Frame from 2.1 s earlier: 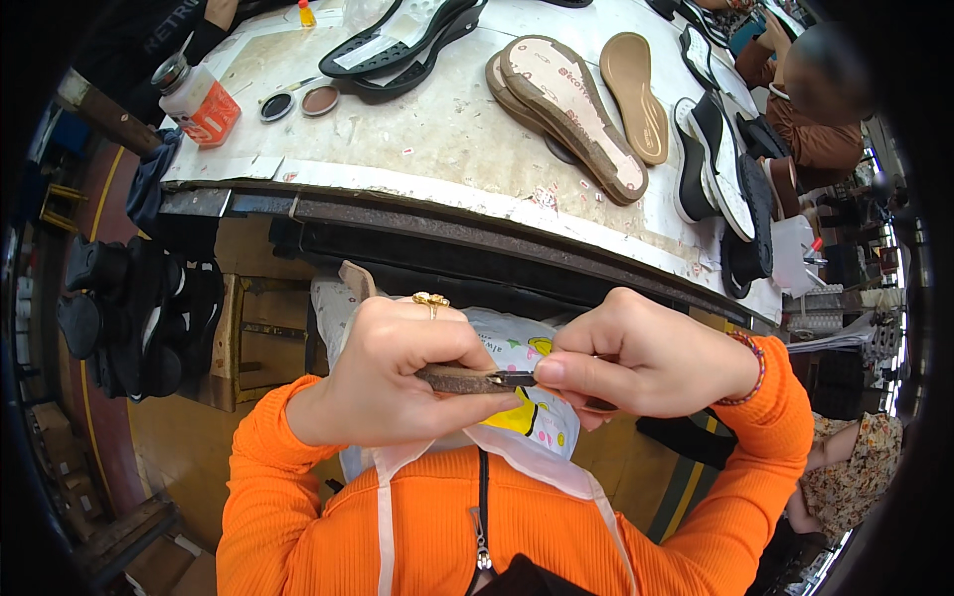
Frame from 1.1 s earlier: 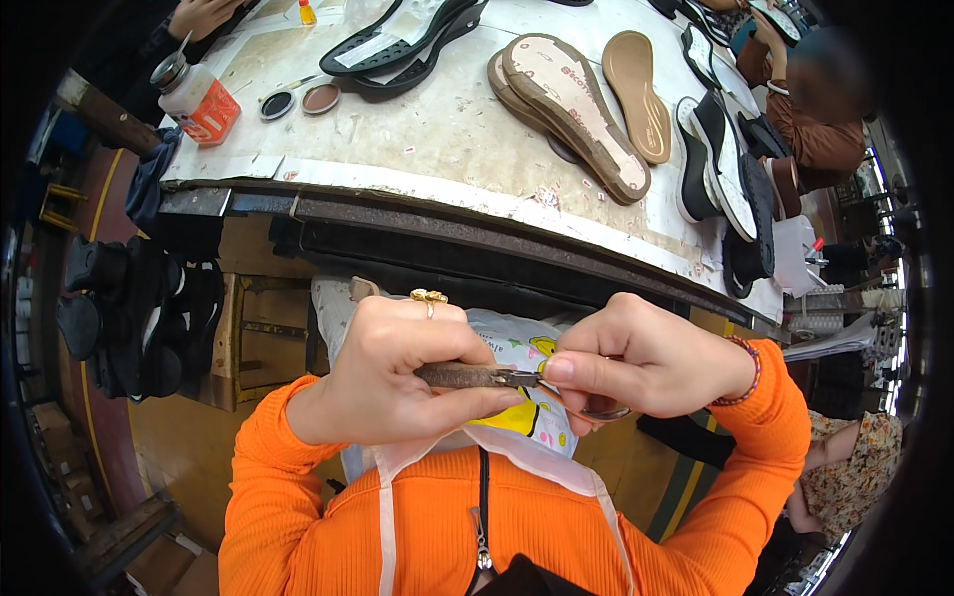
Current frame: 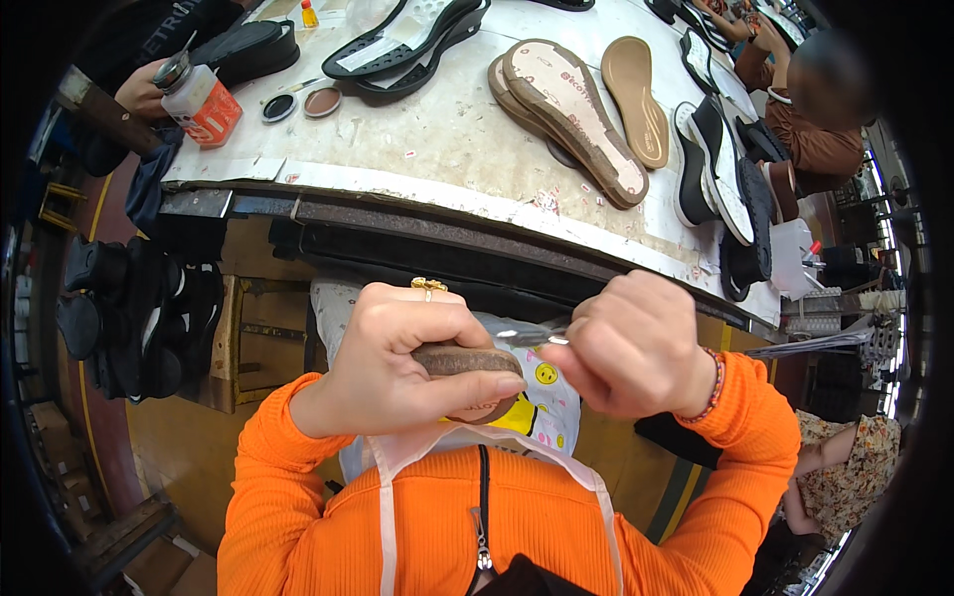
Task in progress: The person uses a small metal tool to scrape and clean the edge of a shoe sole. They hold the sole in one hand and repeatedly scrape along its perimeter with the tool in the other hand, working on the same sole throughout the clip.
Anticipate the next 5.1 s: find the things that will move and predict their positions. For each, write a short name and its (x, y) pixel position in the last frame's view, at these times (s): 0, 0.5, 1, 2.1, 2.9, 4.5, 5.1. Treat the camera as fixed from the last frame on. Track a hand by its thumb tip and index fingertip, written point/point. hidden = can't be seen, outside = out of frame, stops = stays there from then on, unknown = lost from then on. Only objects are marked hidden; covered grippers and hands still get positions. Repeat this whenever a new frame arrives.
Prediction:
small metal nippers: (546, 337) (533, 378) (518, 346) (502, 274) (533, 378) (539, 262) (526, 273)
tan shoe sole: (465, 367) (458, 374) (453, 351) (450, 354) (444, 373) (446, 350) (455, 337)
left hand: (505, 386)/(479, 365) (507, 395)/(488, 377) (509, 373)/(478, 357) (500, 373)/(459, 317) (489, 397)/(475, 360) (488, 376)/(446, 322) (473, 359)/(453, 302)
right hand: (545, 345)/(600, 353) (553, 376)/(590, 400) (542, 352)/(590, 348) (514, 336)/(514, 316) (544, 367)/(570, 411) (522, 338)/(541, 315) (499, 376)/(530, 315)

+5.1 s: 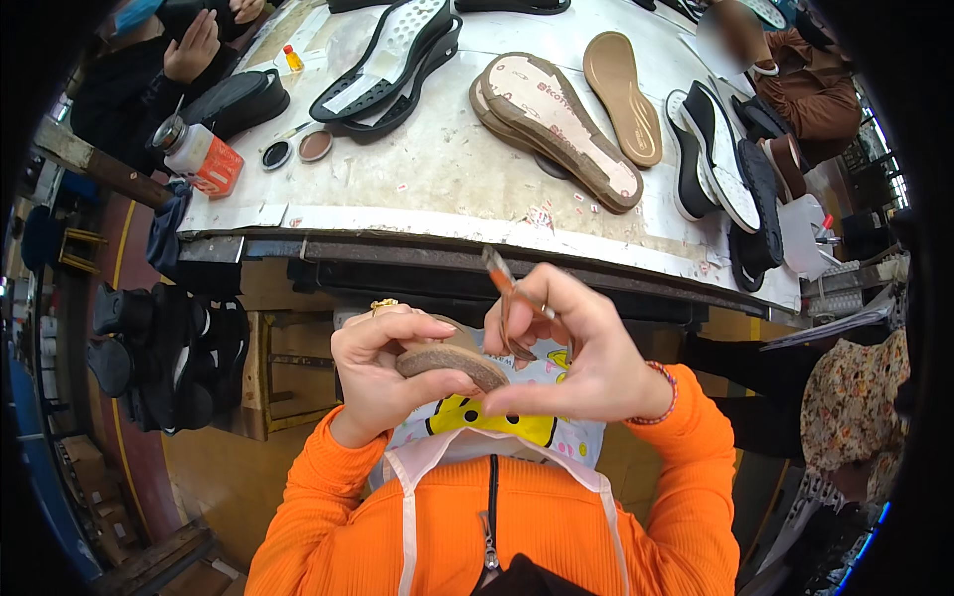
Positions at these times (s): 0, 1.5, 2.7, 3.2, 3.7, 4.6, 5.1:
small metal nippers: (511, 295) (524, 395) (545, 342) (525, 386) (516, 363) (536, 272) (522, 317)
tan shoe sole: (450, 362) (446, 384) (463, 374) (451, 383) (461, 368) (436, 333) (443, 318)
left hand: (471, 381)/(448, 329) (488, 411)/(483, 372) (496, 388)/(484, 361) (500, 410)/(485, 376) (504, 386)/(488, 355) (437, 363)/(389, 284) (426, 325)/(399, 258)
right hand: (494, 396)/(518, 336) (537, 380)/(552, 427) (537, 356)/(571, 361) (539, 382)/(562, 417) (531, 374)/(559, 380) (529, 335)/(544, 314) (482, 372)/(516, 333)

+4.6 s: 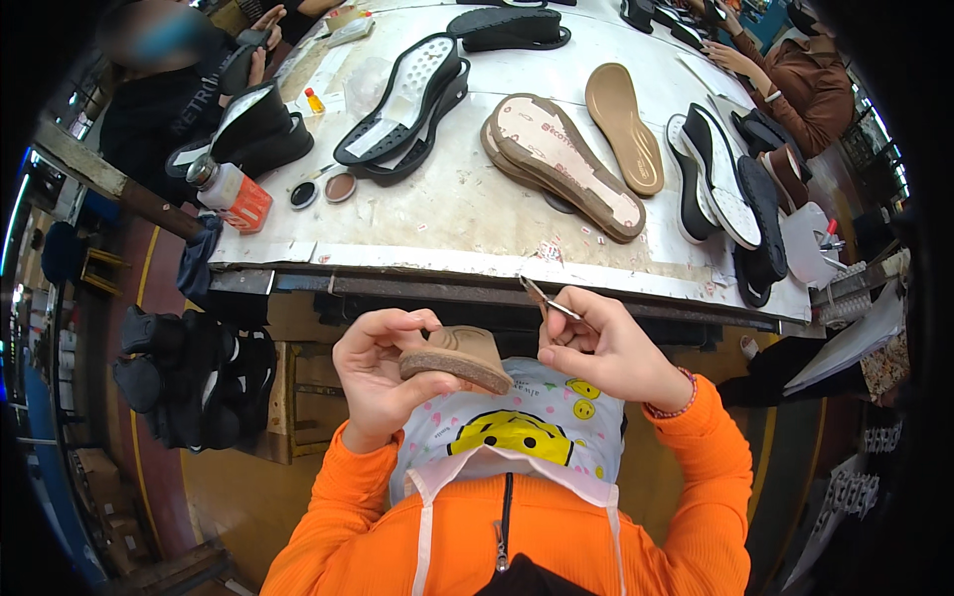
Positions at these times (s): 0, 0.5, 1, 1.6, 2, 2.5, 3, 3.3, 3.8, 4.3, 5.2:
small metal nippers: (546, 302) (532, 344) (552, 340) (524, 299) (525, 309) (548, 381) (529, 413) (524, 407) (581, 314) (604, 324) (582, 290)
tan shoe sole: (455, 359) (461, 347) (460, 340) (459, 371) (461, 371) (469, 374) (466, 385) (464, 381) (452, 354) (458, 346) (518, 334)
left hand: (456, 387)/(412, 316) (446, 352)/(420, 293) (469, 364)/(437, 284) (474, 399)/(447, 340) (479, 407)/(451, 346) (478, 411)/(433, 352) (478, 423)/(437, 345) (480, 418)/(439, 345) (398, 332)/(399, 301) (367, 299)/(382, 283) (502, 403)/(506, 311)
right hand: (540, 361)/(554, 341) (497, 395)/(528, 359) (503, 381)/(542, 354) (493, 366)/(537, 339) (502, 373)/(543, 349) (565, 369)/(570, 408) (544, 392)/(555, 446) (539, 392)/(550, 431) (539, 390)/(575, 345) (552, 388)/(593, 351) (552, 344)/(564, 307)

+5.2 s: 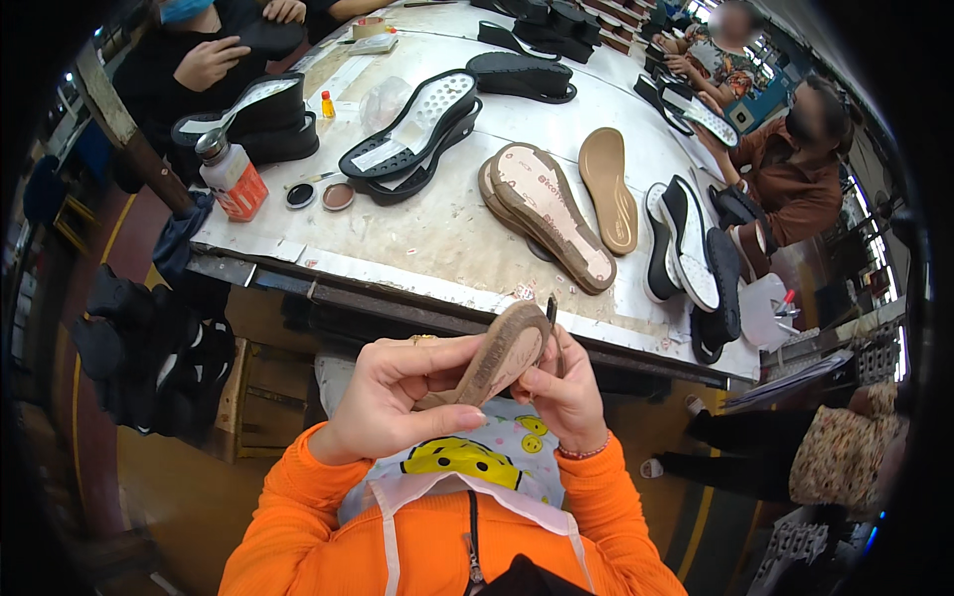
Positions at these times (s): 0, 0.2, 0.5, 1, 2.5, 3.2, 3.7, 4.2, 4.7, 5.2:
small metal nippers: (555, 331) (554, 325) (549, 327) (599, 357) (563, 363) (541, 371) (542, 345) (521, 412) (494, 424) (486, 401)
tan shoe sole: (495, 362) (499, 371) (496, 372) (521, 317) (479, 387) (459, 383) (434, 380) (431, 386) (426, 399) (426, 390)
left hand: (478, 422)/(492, 339) (483, 430)/(503, 355) (482, 431)/(501, 354) (430, 371)/(423, 317) (514, 412)/(492, 298) (487, 414)/(485, 365) (478, 403)/(471, 362) (468, 417)/(462, 379) (462, 437)/(454, 399) (467, 413)/(456, 381)
right hand: (522, 375)/(536, 344) (522, 377)/(524, 333) (518, 377)/(518, 333) (608, 325)/(605, 304) (513, 411)/(552, 392) (489, 426)/(523, 401) (560, 343)/(534, 366) (537, 397)/(527, 430) (509, 407)/(508, 454) (491, 406)/(505, 414)

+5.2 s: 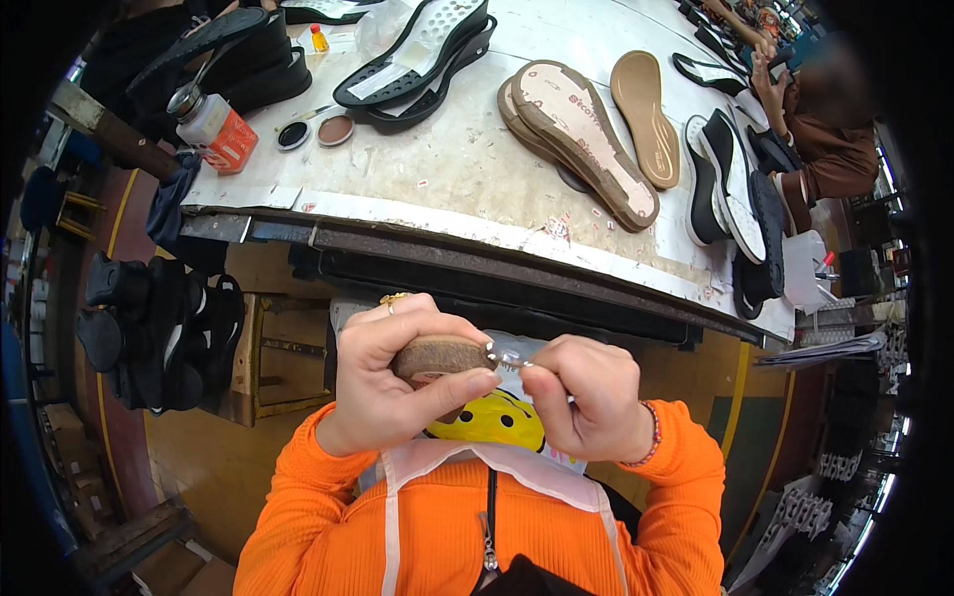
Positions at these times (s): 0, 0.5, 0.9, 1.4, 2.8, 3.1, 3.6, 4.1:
small metal nippers: (516, 362) (526, 387) (520, 354) (511, 300) (534, 282) (712, 148) (649, 113) (611, 115)
tan shoe sole: (443, 359) (444, 375) (455, 366) (463, 392) (438, 279) (643, 117) (656, 109) (656, 109)
tan shoe sole: (583, 140) (583, 140) (583, 140) (583, 140) (583, 140) (583, 140) (583, 140) (556, 120)
left hand: (493, 378)/(479, 340) (492, 401)/(487, 357) (503, 390)/(489, 350) (509, 415)/(494, 382) (565, 429)/(577, 425) (562, 411)/(557, 394) (522, 351)/(519, 336) (506, 284)/(463, 196)
right hand: (522, 369)/(538, 377) (542, 377)/(552, 424) (547, 359)/(557, 380) (507, 389)/(519, 345) (532, 331)/(544, 315) (671, 169)/(693, 168) (617, 130)/(650, 138) (565, 172)/(615, 160)

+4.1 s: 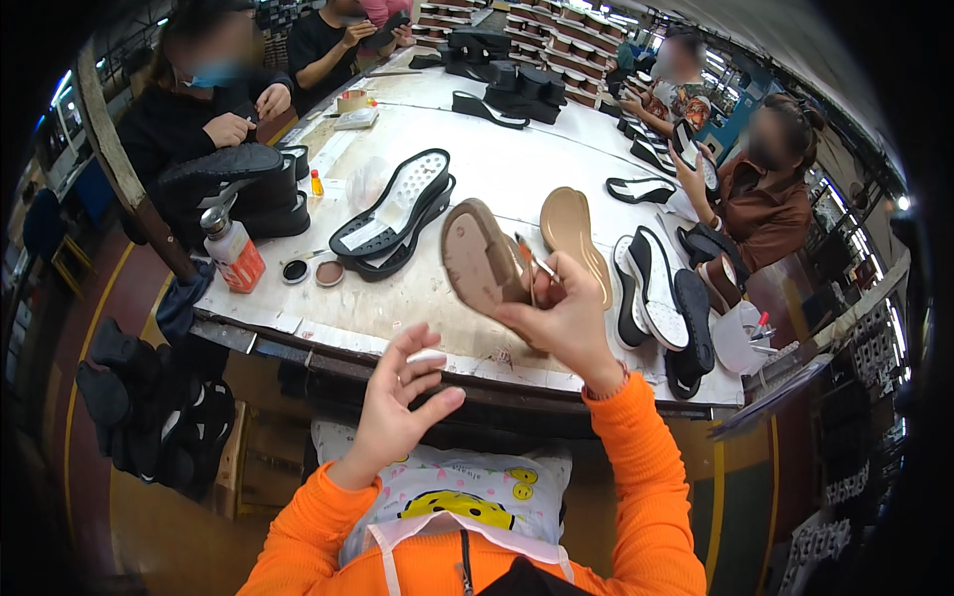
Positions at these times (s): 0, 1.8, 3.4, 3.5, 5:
small metal nippers: (534, 262) (467, 476) (567, 394) (553, 404) (474, 479)
tan shoe sole: (492, 273) (419, 457) (419, 458) (420, 457) (428, 461)
left hand: (460, 397)/(427, 333) (439, 484)/(432, 452) (439, 476)/(431, 449) (439, 478)/(431, 450) (442, 486)/(433, 455)
right hand: (501, 311)/(538, 297) (483, 462)/(493, 502) (575, 399)/(551, 433) (580, 399)/(557, 433) (484, 462)/(498, 497)

